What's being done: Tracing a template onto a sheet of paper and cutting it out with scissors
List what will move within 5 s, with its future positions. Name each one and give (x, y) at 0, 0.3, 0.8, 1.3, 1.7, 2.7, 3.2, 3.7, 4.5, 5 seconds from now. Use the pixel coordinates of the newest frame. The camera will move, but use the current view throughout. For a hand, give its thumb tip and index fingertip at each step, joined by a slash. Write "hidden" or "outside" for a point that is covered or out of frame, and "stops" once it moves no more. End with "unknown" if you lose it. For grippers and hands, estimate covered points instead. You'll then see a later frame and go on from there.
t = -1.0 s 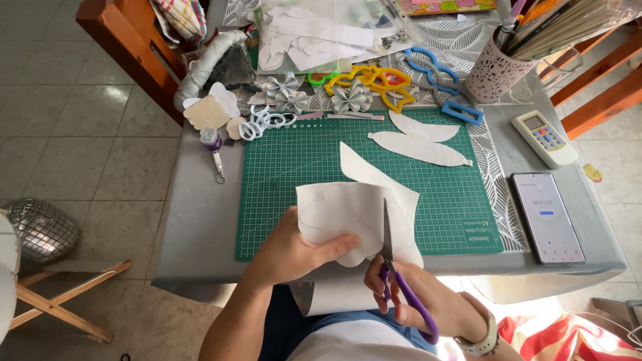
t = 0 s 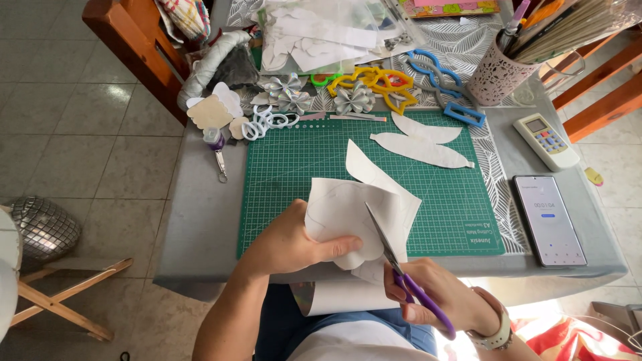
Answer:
white paper sheet with traced outlines: (363, 215) (366, 216) (373, 219) (375, 219) (378, 221) (380, 220) (387, 223) (386, 221) stops
left hand: (357, 247)/(352, 235) (360, 249)/(350, 243) (364, 256)/(357, 248) (363, 257)/(355, 249) (366, 260)/(355, 255) (369, 252)/(357, 255) (370, 257)/(357, 256) (372, 255)/(358, 256) (370, 256)/(351, 258) (369, 254)/(361, 247)

